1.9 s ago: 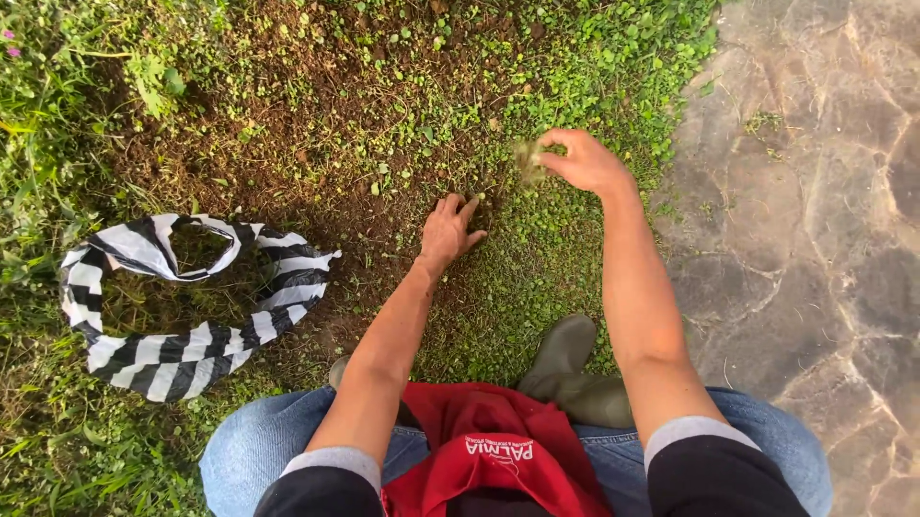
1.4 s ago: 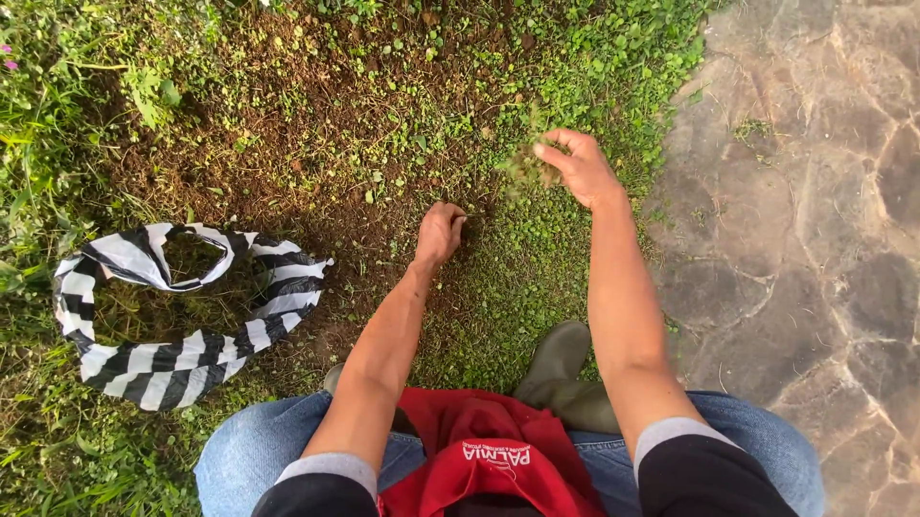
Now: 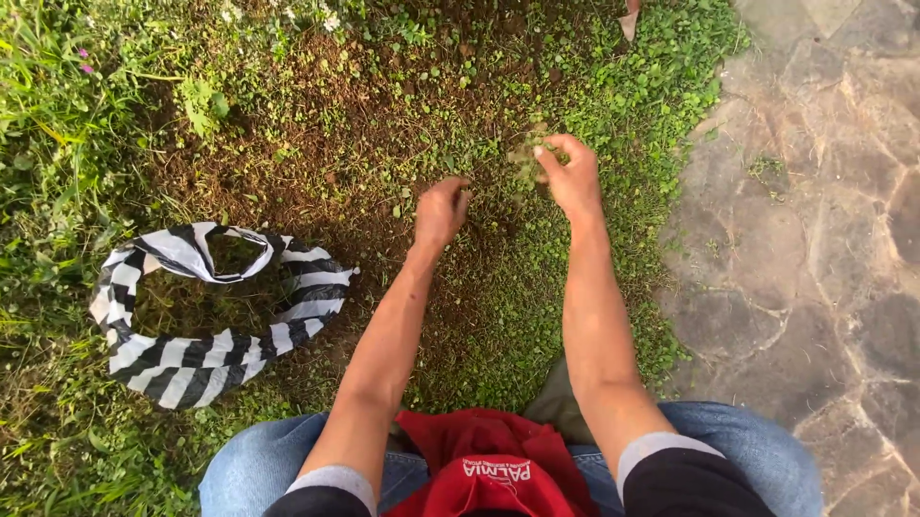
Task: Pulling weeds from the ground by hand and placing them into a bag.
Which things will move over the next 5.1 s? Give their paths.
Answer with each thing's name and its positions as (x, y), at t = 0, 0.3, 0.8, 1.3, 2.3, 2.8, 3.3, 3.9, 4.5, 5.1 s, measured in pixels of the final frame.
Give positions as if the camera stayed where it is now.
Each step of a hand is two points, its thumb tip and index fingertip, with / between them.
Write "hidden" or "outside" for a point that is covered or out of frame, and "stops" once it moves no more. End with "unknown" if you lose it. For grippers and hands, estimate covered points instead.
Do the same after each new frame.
bunch of leafy green weeds: (532, 158) (534, 167) (524, 200) (510, 208) (478, 186) (467, 188) (547, 181) (513, 182) (508, 175) (548, 188)
left hand: (461, 194)/(465, 190) (482, 235)/(483, 201) (455, 188)/(459, 191) (478, 206)/(477, 190) (400, 116)/(402, 117) (413, 169)/(406, 164) (472, 197)/(469, 174) (447, 181)/(444, 183) (451, 172)/(450, 178) (491, 205)/(488, 199)
right hand: (531, 155)/(529, 152) (534, 157)/(528, 152) (509, 198)/(513, 195) (500, 207)/(504, 199) (465, 185)/(464, 182) (460, 184)/(458, 178) (538, 176)/(540, 170) (506, 178)/(503, 177) (505, 172)/(499, 168) (531, 188)/(551, 166)

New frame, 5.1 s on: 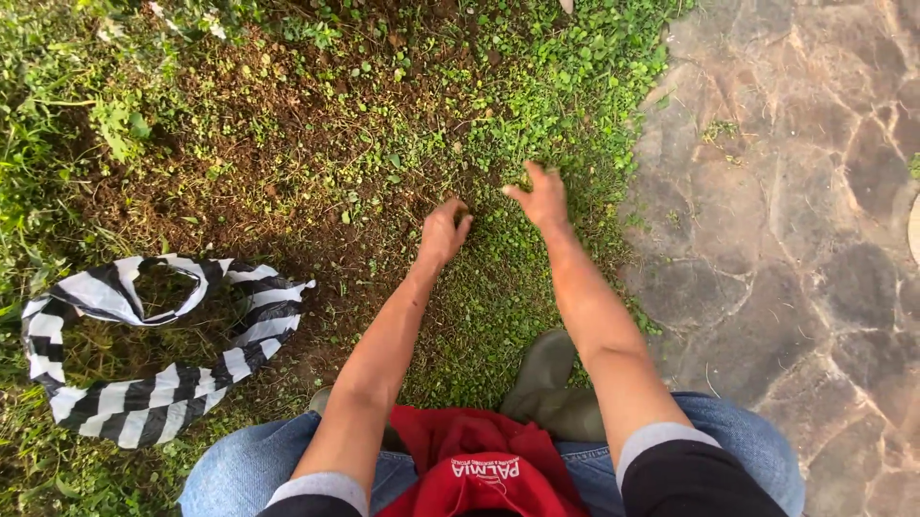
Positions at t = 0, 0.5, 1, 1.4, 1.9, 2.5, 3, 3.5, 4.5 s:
bunch of leafy green weeds: (523, 187) (525, 190) (529, 189) (527, 202) (522, 196) (518, 198) (509, 215) (539, 177) (520, 173)
left hand: (467, 211)/(463, 205) (475, 228)/(473, 205) (473, 222)/(478, 222) (476, 215)/(478, 216) (486, 237)/(478, 216) (476, 222)/(473, 217) (489, 228)/(479, 214) (479, 234)/(476, 221) (482, 187)/(483, 187)
right hand: (506, 188)/(524, 164) (515, 189)/(509, 184) (519, 187)/(529, 172) (520, 206)/(520, 204) (506, 205)/(518, 184) (518, 197)/(519, 191) (507, 225)/(507, 211) (523, 181)/(528, 178) (517, 163)/(513, 158)

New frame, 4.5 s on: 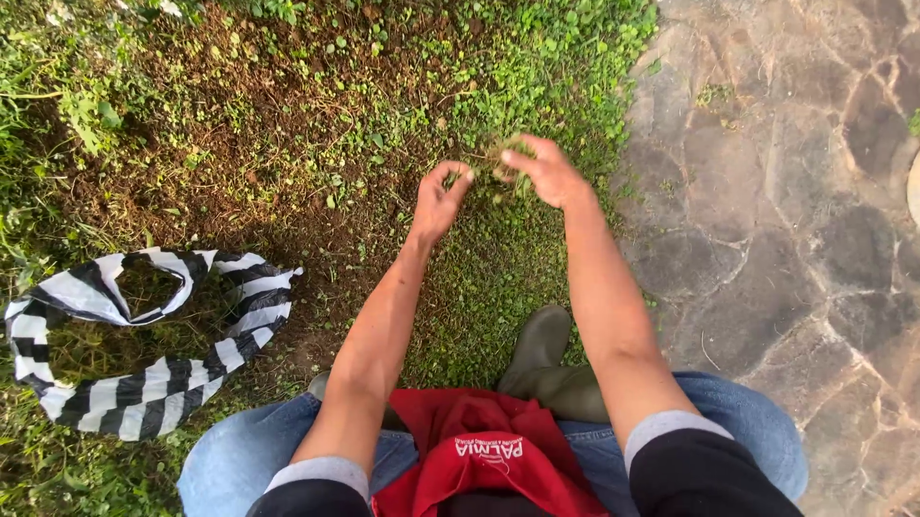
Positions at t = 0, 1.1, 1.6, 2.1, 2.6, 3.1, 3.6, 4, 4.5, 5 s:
bunch of leafy green weeds: (507, 165) (522, 151) (506, 198) (504, 211) (520, 177) (503, 224) (522, 185) (494, 200) (485, 193) (486, 185)
left hand: (470, 181)/(470, 181) (472, 235)/(467, 223) (459, 181)/(462, 187) (445, 202)/(443, 195) (458, 231)/(463, 229) (445, 180)/(441, 173) (465, 202)/(464, 182) (447, 183)/(451, 184) (418, 152)/(422, 156) (460, 209)/(455, 195)
right hand: (504, 156)/(500, 149) (506, 157)/(519, 146) (498, 213)/(492, 191) (495, 219)/(492, 217) (503, 185)/(503, 179) (494, 236)/(488, 230) (521, 193)/(516, 179) (486, 200)/(491, 192) (478, 188)/(475, 184) (483, 187)/(480, 178)

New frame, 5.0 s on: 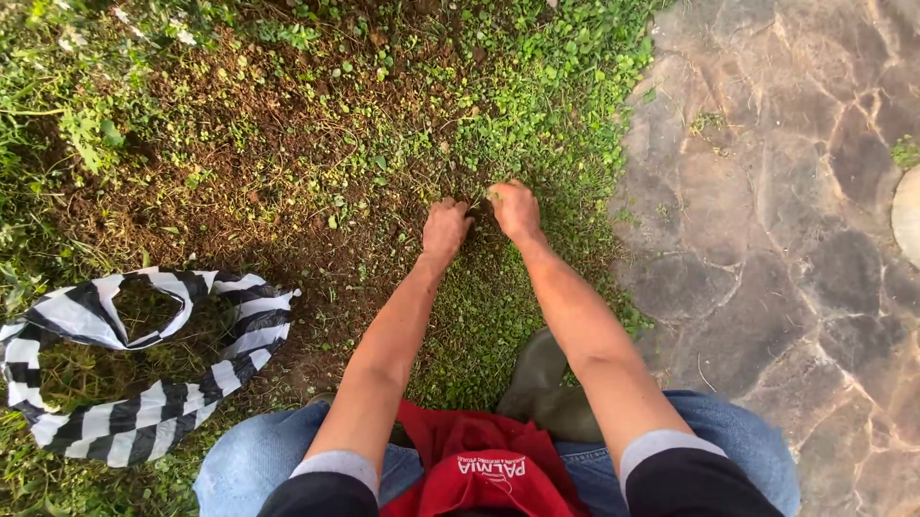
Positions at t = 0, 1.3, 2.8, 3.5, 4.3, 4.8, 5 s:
bunch of leafy green weeds: (494, 195) (528, 202) (526, 208) (514, 216) (512, 223) (526, 194) (506, 221)
small tuft of grassy weeds: hidden hidden (469, 202) (477, 213) (457, 215) (452, 224) (446, 221)
left hand: (468, 219)/(463, 205) (487, 217)/(478, 203) (475, 215)/(471, 203) (482, 224)/(479, 225) (470, 247)/(471, 221) (459, 239)/(462, 240) (458, 231)/(460, 231)
right hand: (492, 198)/(488, 189) (510, 201)/(510, 196) (528, 212)/(522, 199) (517, 220)/(512, 207) (509, 229)/(503, 220) (521, 184)/(521, 178) (504, 232)/(495, 223)

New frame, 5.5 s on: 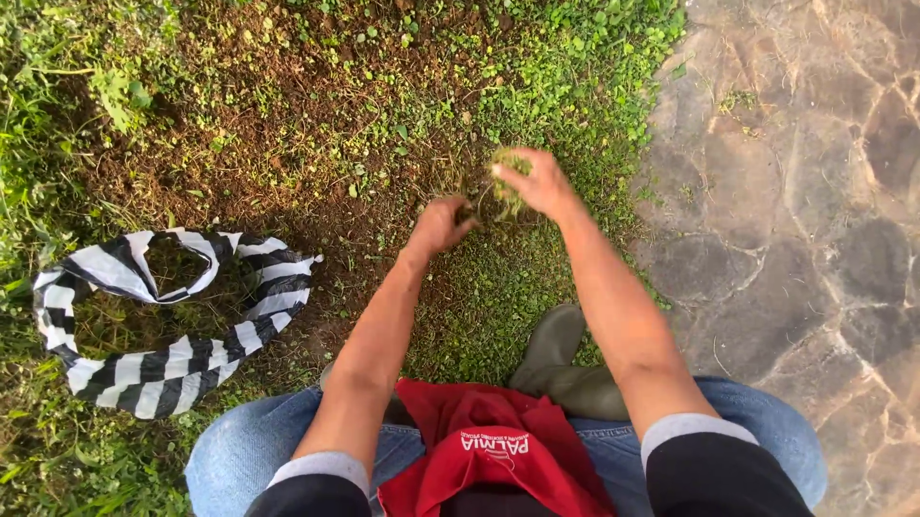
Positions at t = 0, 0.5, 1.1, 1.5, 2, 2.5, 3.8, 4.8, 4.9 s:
bunch of leafy green weeds: (509, 180) (489, 221) (519, 218) (527, 196) (508, 215) (533, 179) (540, 193) (558, 180) (551, 185)
small tuft of grassy weeds: (459, 205) (461, 208) (461, 199) (458, 202) (418, 120) (438, 196) (453, 140) (450, 167) (450, 166)
left hand: (472, 222)/(467, 218) (467, 225)/(470, 228) (473, 231)/(473, 217) (465, 213)/(463, 221) (436, 129)/(436, 132) (456, 208)/(456, 205) (467, 146)/(467, 151) (459, 173)/(457, 172) (465, 168)/(464, 164)
right hand: (495, 171)/(492, 169) (483, 229)/(481, 220) (513, 233)/(511, 219) (509, 192)/(503, 188) (509, 225)/(502, 207) (522, 169)/(524, 157) (524, 205)/(539, 185) (545, 180)/(553, 167) (543, 172)/(547, 167)

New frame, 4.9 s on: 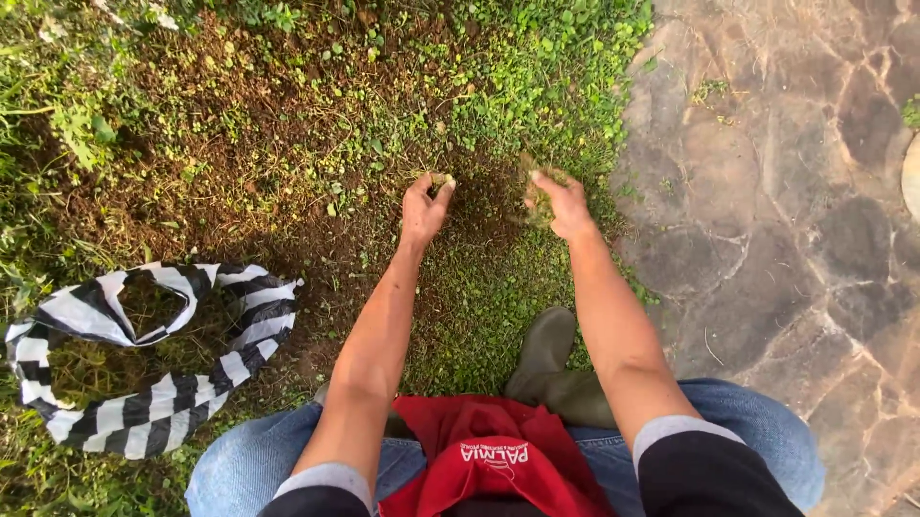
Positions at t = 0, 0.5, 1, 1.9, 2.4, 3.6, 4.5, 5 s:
black and white striped plastic bag: (148, 356) (148, 356) (148, 356) (148, 356) (148, 356) (192, 373) (146, 379) (146, 379)
bunch of leafy green weeds: (540, 195) (489, 185) (467, 179) (507, 165) (443, 197) (214, 365) hidden hidden
small tuft of grassy weeds: (437, 182) (442, 175) (420, 184) (376, 209) hidden hidden hidden hidden
left hand: (452, 184)/(451, 179) (466, 177)/(466, 171) (433, 181)/(431, 178) (368, 181)/(379, 182) (390, 163)/(397, 142) (157, 300)/(163, 292) (348, 215)/(351, 206) (344, 213)/(340, 210)
right hand: (532, 183)/(536, 177) (473, 185)/(476, 169) (451, 178)/(452, 169) (506, 143)/(507, 138) (436, 193)/(442, 173) (196, 372)/(187, 353) (456, 170)/(463, 166) (420, 210)/(424, 214)

